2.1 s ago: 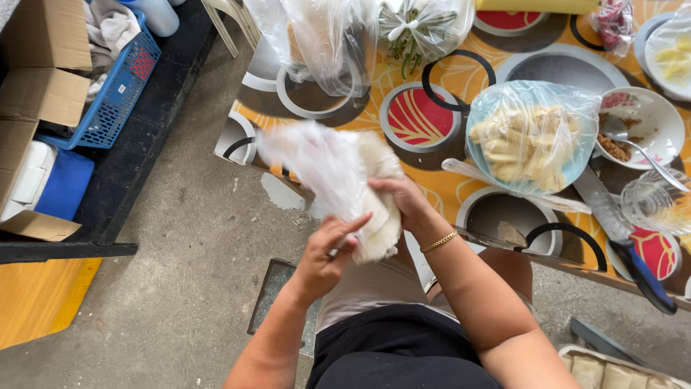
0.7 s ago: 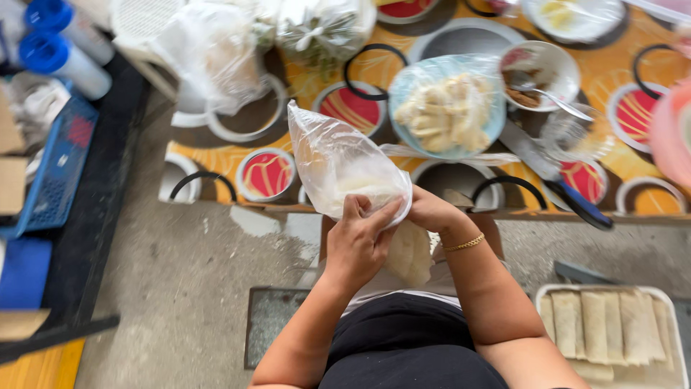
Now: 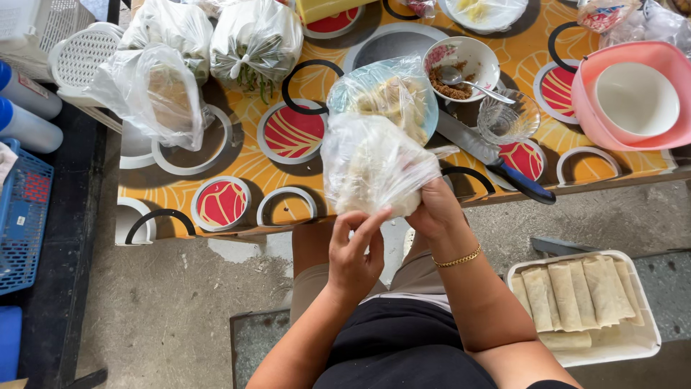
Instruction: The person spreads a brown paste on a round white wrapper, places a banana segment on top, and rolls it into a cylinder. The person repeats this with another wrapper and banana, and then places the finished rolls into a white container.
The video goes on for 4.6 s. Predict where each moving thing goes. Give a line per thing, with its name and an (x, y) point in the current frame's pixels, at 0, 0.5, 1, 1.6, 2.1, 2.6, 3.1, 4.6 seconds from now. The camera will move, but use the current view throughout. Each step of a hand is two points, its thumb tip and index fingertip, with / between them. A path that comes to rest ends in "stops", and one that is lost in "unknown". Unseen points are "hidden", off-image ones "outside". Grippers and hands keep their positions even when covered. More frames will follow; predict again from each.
stack of round white wrappers: (378, 178) (387, 169) (383, 182) (347, 220) (352, 234) (312, 227) (326, 265) (298, 184)
clear plastic wrapper bag: (378, 164) (401, 179) (393, 188) (371, 220) (373, 221) (316, 204) (352, 219) (298, 184)
left hand: (376, 229)/(388, 211) (419, 275)/(447, 275) (321, 238)/(283, 210) (328, 226)/(332, 196) (309, 216)/(343, 207) (254, 230)/(290, 200) (225, 290)/(297, 237) (221, 186)/(227, 198)
right hand: (409, 163)/(394, 152) (411, 156)/(391, 143) (411, 160)/(388, 149) (375, 198)/(360, 185) (354, 182)/(350, 183) (385, 234)/(353, 223) (364, 237)/(366, 228) (306, 167)/(314, 150)

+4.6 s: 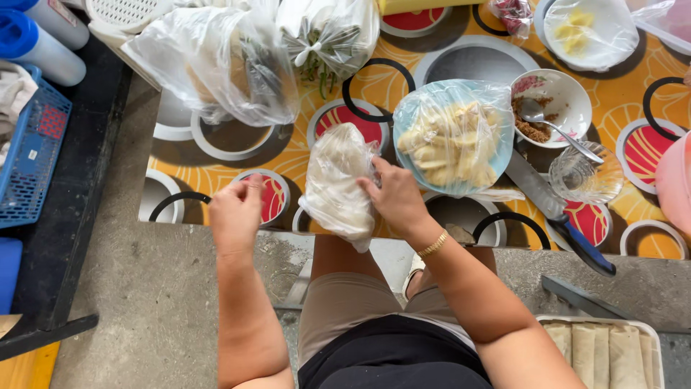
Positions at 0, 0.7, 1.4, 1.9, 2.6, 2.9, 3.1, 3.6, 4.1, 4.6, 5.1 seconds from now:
metal spoon: (559, 132) (576, 103) outside outside outside hidden hidden hidden hidden hidden hidden
small clear glass bowl: (586, 174) (586, 174) (586, 174) (610, 178) outside hidden hidden hidden hidden hidden hidden
white floral bowl of brown paste: (548, 108) (548, 108) (548, 108) (548, 108) (548, 108) (538, 117) (570, 100) (306, 178) (223, 170) (200, 182) (192, 186)
clear plastic bag with brown sugar: (221, 67) (227, 62) (236, 68) (236, 71) (213, 74) (206, 84) (192, 112) (161, 138) (136, 147) (158, 133) (179, 133)
left hand: (263, 175)/(264, 186) (258, 114)/(240, 94) (256, 118)/(244, 94) (253, 118)/(243, 97) (246, 116)/(217, 102) (234, 139)/(194, 100) (207, 158)/(180, 105) (210, 181)/(215, 133) (231, 211)/(226, 161) (230, 204)/(177, 185) (230, 199)/(196, 188)
right hand: (358, 176)/(370, 159) (580, 129)/(579, 127) outside (633, 188)/(629, 183) (680, 144)/outside (563, 132)/(565, 121) (609, 117)/(608, 104) (366, 157)/(357, 145) (271, 157)/(272, 146) (246, 146)/(256, 142) (275, 120)/(283, 124)

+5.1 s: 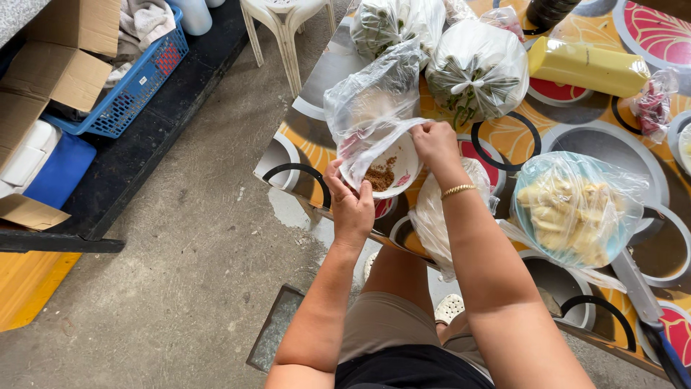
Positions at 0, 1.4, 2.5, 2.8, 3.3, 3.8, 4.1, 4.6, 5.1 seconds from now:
white floral bowl of brown paste: (380, 159) (385, 166) (387, 127) (400, 143) stops
clear plastic bag with brown sugar: (373, 108) (395, 135) (386, 121) (387, 127) (388, 144) (397, 139) (389, 134) stops
left hand: (365, 182)/(340, 159) (368, 188)/(337, 156) (376, 159)/(363, 145) (363, 187)/(352, 170) (345, 213)/(347, 181) (354, 170)/(342, 173) (361, 176)/(354, 185) (367, 156)/(373, 135) (383, 154)/(394, 134)
right hand: (416, 129)/(417, 135) (440, 134)/(445, 139) (393, 199)/(383, 193) (418, 200)/(422, 185) (421, 222)/(417, 185) (428, 195)/(436, 187) (421, 177)/(409, 162) (396, 163)/(392, 157) (391, 181)/(397, 168)

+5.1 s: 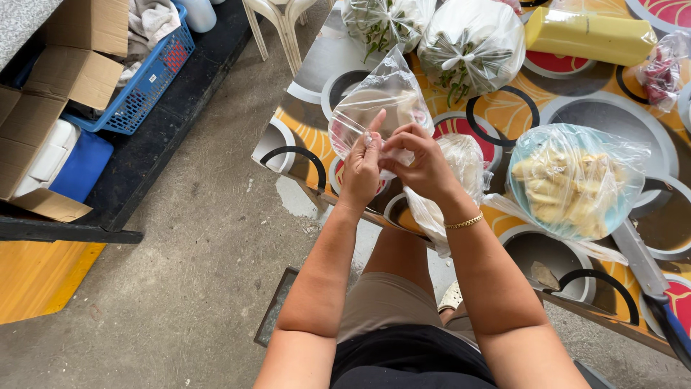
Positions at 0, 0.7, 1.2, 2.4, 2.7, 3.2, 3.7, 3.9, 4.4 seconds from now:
stack of round white wrappers: (451, 184) (451, 184) (451, 184) (451, 184) (451, 184) (451, 184) (445, 186) (444, 188) (432, 168)
clear plastic wrapper bag: (452, 186) (452, 186) (452, 186) (452, 186) (452, 186) (452, 186) (445, 189) (444, 192) (433, 170)
white floral bowl of brown paste: (380, 122) (380, 122) (380, 122) (375, 132) (382, 103) (403, 95) stops
clear plastic bag with brown sugar: (380, 113) (384, 118) (382, 123) (378, 136) (382, 105) (399, 85) stops
left hand: (372, 138)/(383, 117) (391, 163)/(394, 163) (359, 166)/(360, 163) (351, 162)/(350, 153) (349, 121)/(354, 114) (380, 132)/(365, 123) (416, 197)/(409, 189) (417, 198)/(414, 186) (389, 167)/(411, 155)
right hand: (382, 165)/(387, 152) (396, 159)/(398, 164) (417, 162)/(423, 160) (400, 99)/(395, 109) (425, 82)/(419, 81) (510, 230)/(498, 222) (456, 191)/(488, 172) (448, 182)/(466, 174) (442, 161)/(445, 149)

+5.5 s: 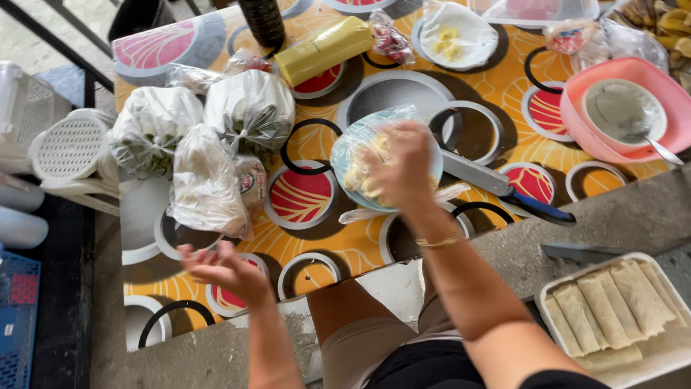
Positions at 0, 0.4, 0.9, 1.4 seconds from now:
plastic-covered blue plate of banana pieces: (383, 162) (364, 165) (309, 181) (309, 181)
large knife with blue and black handle: (505, 189) (505, 189) (505, 189) (509, 166)
left hand: (222, 243)/(185, 244) (266, 242)/(252, 230) (265, 239)/(253, 228) (266, 235)/(252, 227)
right hand: (361, 154)/(377, 130) (399, 159)/(422, 148) (470, 205)/(474, 170) (518, 205)/(527, 184)

